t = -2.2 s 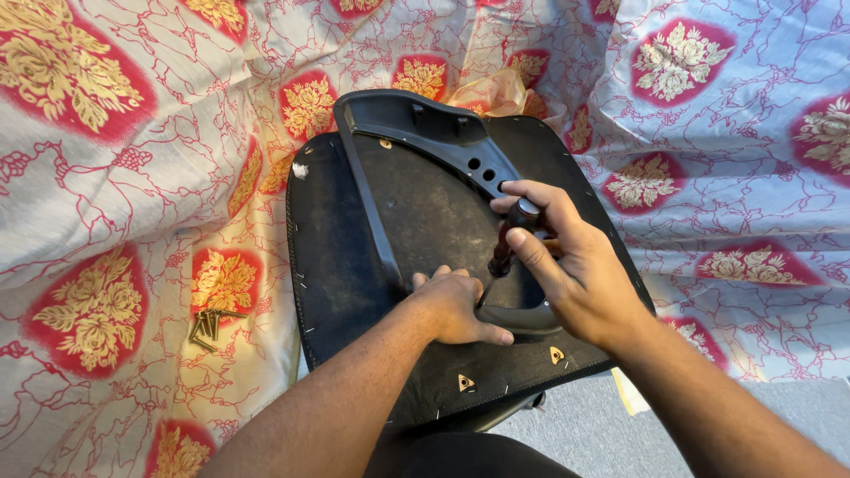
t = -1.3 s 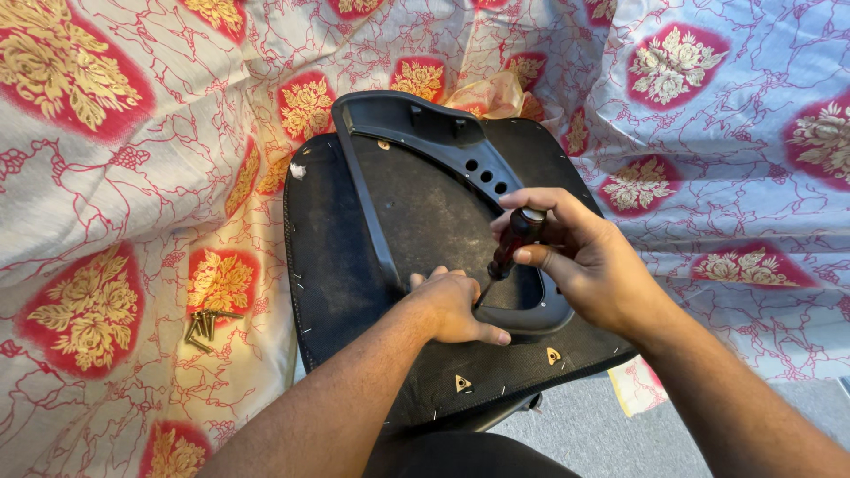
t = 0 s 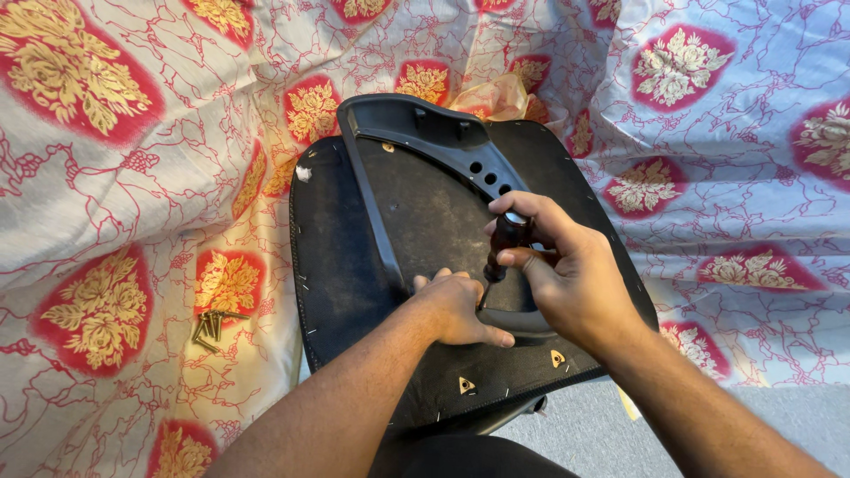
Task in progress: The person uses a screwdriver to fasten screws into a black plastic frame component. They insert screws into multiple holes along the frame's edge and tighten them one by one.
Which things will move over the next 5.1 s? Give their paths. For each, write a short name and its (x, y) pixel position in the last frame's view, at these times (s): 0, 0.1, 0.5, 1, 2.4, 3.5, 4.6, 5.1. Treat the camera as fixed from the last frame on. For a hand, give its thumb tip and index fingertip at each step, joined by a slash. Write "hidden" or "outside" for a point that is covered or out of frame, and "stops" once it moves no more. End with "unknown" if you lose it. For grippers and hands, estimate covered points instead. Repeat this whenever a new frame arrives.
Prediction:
red and black screwdriver: (501, 248) (507, 245) (511, 248) (514, 242) (666, 259) (607, 365) (608, 365) (634, 330)
left hand: (513, 354)/(472, 314) (513, 353)/(472, 315) (513, 354)/(472, 316) (512, 354)/(473, 314) (509, 343)/(487, 284) (214, 287)/(205, 275) (237, 272)/(216, 266) (324, 218)/(320, 210)
right hand: (513, 259)/(498, 213) (510, 252)/(509, 203) (503, 258)/(508, 195) (520, 249)/(521, 198) (668, 218)/(705, 215) (551, 288)/(577, 262) (552, 289)/(575, 267) (634, 253)/(626, 225)

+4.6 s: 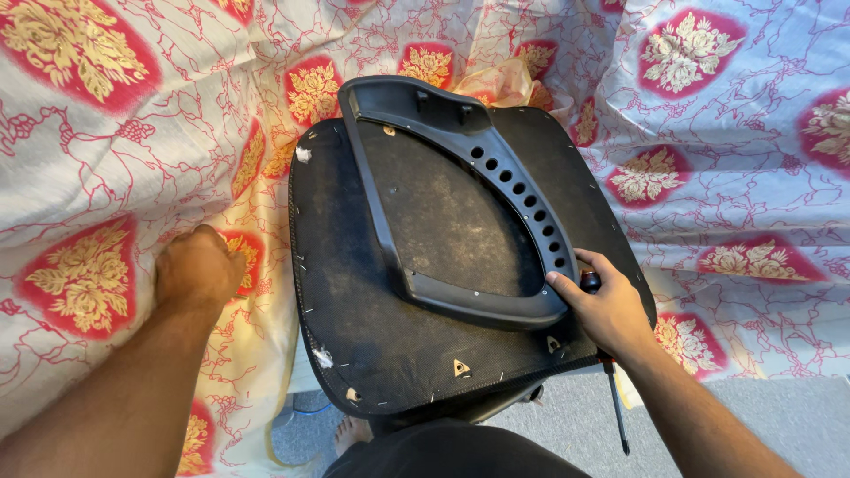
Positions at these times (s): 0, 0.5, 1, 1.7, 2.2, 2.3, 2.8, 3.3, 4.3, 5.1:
red and black screwdriver: (606, 356) (632, 321) (633, 234) (716, 171) (713, 166) (713, 166) (692, 166) (681, 172) (681, 225) (679, 255)
black plastic armrest frame: (482, 150) (487, 152) (487, 152) (487, 152) (487, 152) (487, 152) (487, 152) (487, 152) (487, 152) (510, 142)
small screw: hidden hidden (481, 231) (511, 230) (507, 226) (507, 225) (479, 207) (469, 192) (519, 212) (540, 238)
left hand: (235, 255)/(215, 249) (319, 201)/(315, 193) (471, 239)/(476, 237) (503, 234)/(513, 222) (499, 230)/(510, 218) (497, 231)/(508, 219) (472, 210)/(472, 184) (463, 195)/(460, 165) (407, 228)/(404, 207) (419, 193)/(374, 153)
right hand: (551, 278)/(576, 256) (635, 243)/(629, 213) (743, 170)/(716, 152) outside outside/(849, 111) outside/(849, 108) (842, 166)/(831, 108) (773, 179)/(817, 140) (734, 229)/(806, 202) (723, 260)/(780, 235)

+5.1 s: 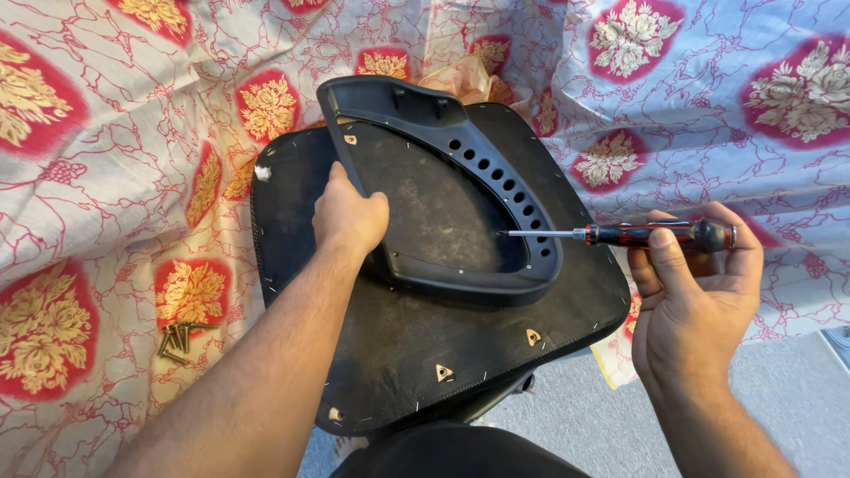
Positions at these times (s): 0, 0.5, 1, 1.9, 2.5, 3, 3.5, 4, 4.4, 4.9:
red and black screwdriver: (627, 235) (641, 238) (641, 243) (635, 245) (633, 258) (639, 262) (636, 261) (633, 261) (612, 251) (594, 244)
black plastic armrest frame: (460, 142) (475, 132) (464, 133) (471, 127) (475, 130) (477, 132) (476, 132) (476, 135) stops
small screw: (498, 232) (509, 234) (516, 236) (511, 241) (508, 250) (513, 251) (510, 252) (508, 254) (490, 257) (473, 255)
left hand: (378, 200)/(330, 164) (394, 160)/(370, 115) (384, 158)/(390, 142) (397, 218)/(398, 214) (389, 239)/(394, 236) (391, 241)/(396, 239) (391, 245)/(393, 243) (410, 216)/(418, 208) (381, 197)/(368, 239) (409, 221)/(412, 244)
right hand: (665, 236)/(713, 207) (681, 239)/(730, 209) (677, 244)/(724, 215) (671, 247)/(714, 217) (670, 261)/(716, 230) (676, 264)/(723, 235) (673, 264)/(719, 234) (668, 263)/(714, 233) (647, 252)/(681, 222) (628, 242)/(662, 211)

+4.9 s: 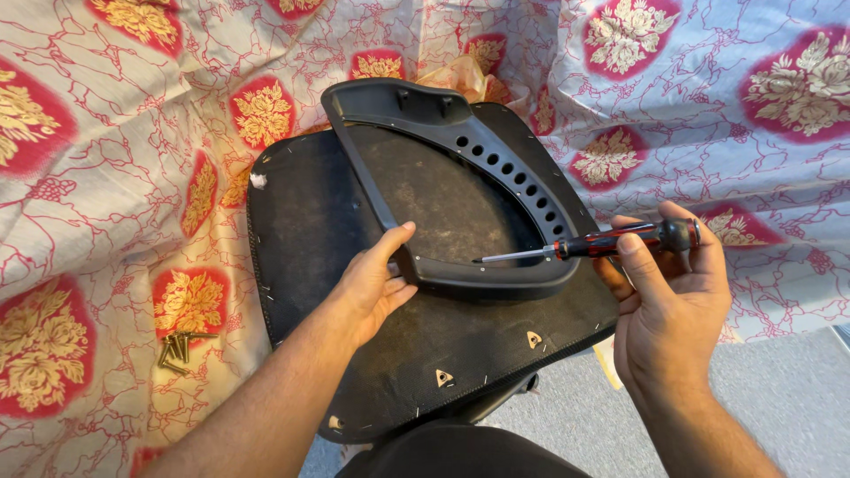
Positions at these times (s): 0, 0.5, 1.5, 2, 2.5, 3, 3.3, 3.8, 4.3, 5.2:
red and black screwdriver: (598, 244) (603, 252) (441, 252) (477, 269) (478, 269) (480, 272) (432, 235) (456, 268) (491, 203) (548, 284)
black plastic armrest frame: (467, 138) (466, 141) (453, 143) (458, 141) (454, 142) (453, 143) (453, 142) (453, 145) (422, 159) (309, 202)
left hand: (408, 226)/(412, 249) (412, 241)/(410, 263) (410, 248)/(414, 263) (413, 249)/(419, 264) (410, 253)/(416, 267) (408, 253)/(410, 266) (405, 252)/(407, 265) (391, 231)/(407, 253) (395, 206)/(405, 186) (488, 194)/(497, 203)
right hand: (633, 242)/(667, 208) (637, 251)/(669, 219) (429, 284)/(434, 273) (426, 275)/(435, 263) (428, 272)/(429, 261) (427, 269)/(434, 262) (421, 262)/(428, 242) (460, 317)/(460, 262) (454, 259)/(450, 214) (520, 245)/(516, 234)

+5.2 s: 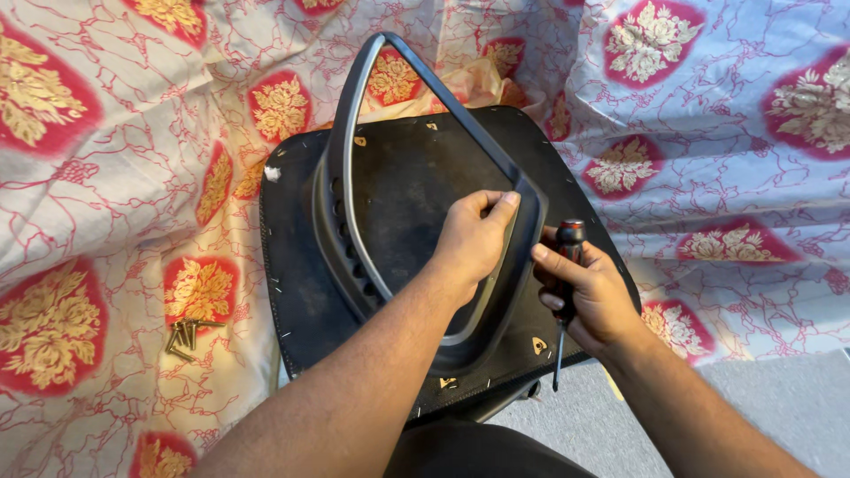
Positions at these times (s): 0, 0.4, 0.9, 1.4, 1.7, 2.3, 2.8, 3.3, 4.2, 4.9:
red and black screwdriver: (566, 292) (565, 325) (595, 205) (568, 225) (589, 226) (571, 240) (571, 245) (549, 291) (488, 301) (527, 200)
black plastic armrest frame: (335, 193) (343, 186) (341, 183) (344, 181) (342, 184) (359, 216) (362, 210) (397, 145) (375, 153) (373, 152)
left hand: (512, 198)/(520, 207) (507, 248)/(506, 241) (506, 252)/(507, 239) (507, 254)/(507, 241) (507, 254)/(507, 239) (511, 167)/(519, 140) (490, 191)/(490, 146) (465, 240)/(464, 231) (352, 276)/(399, 286) (390, 277)/(409, 291)
right hand: (541, 251)/(538, 239) (542, 285)/(537, 273) (570, 229)/(579, 181) (561, 241)/(562, 189) (576, 245)/(584, 208) (522, 259)/(553, 217) (536, 268)/(541, 200) (535, 291)/(519, 234) (491, 303)/(462, 273) (527, 216)/(549, 160)

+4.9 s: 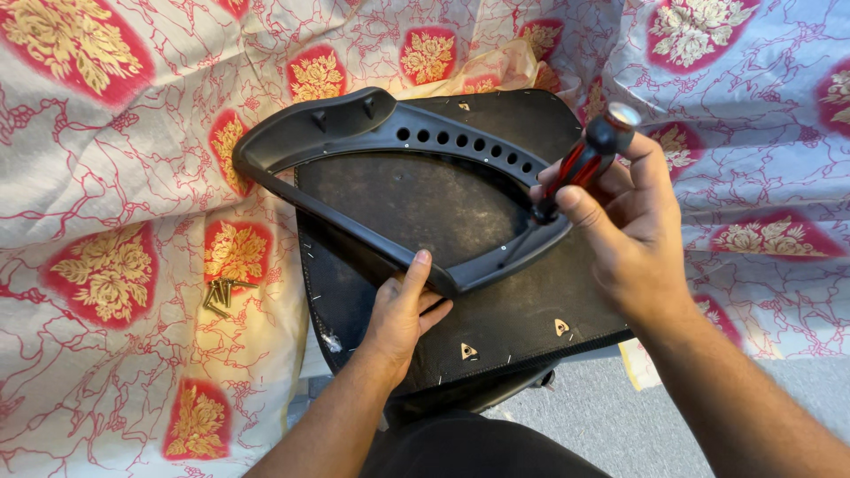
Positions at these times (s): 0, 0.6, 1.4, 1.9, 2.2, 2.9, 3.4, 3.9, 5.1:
red and black screwdriver: (568, 179) (496, 207) (490, 210) (472, 215) (464, 214) (471, 214) (462, 225) (468, 221) (472, 217)
right hand: (568, 195)/(594, 139) (489, 224)/(528, 145) (480, 230)/(514, 154) (467, 233)/(474, 166) (475, 224)/(469, 164) (488, 211)/(476, 157) (457, 228)/(455, 174) (459, 220)/(462, 164) (473, 223)/(481, 160)

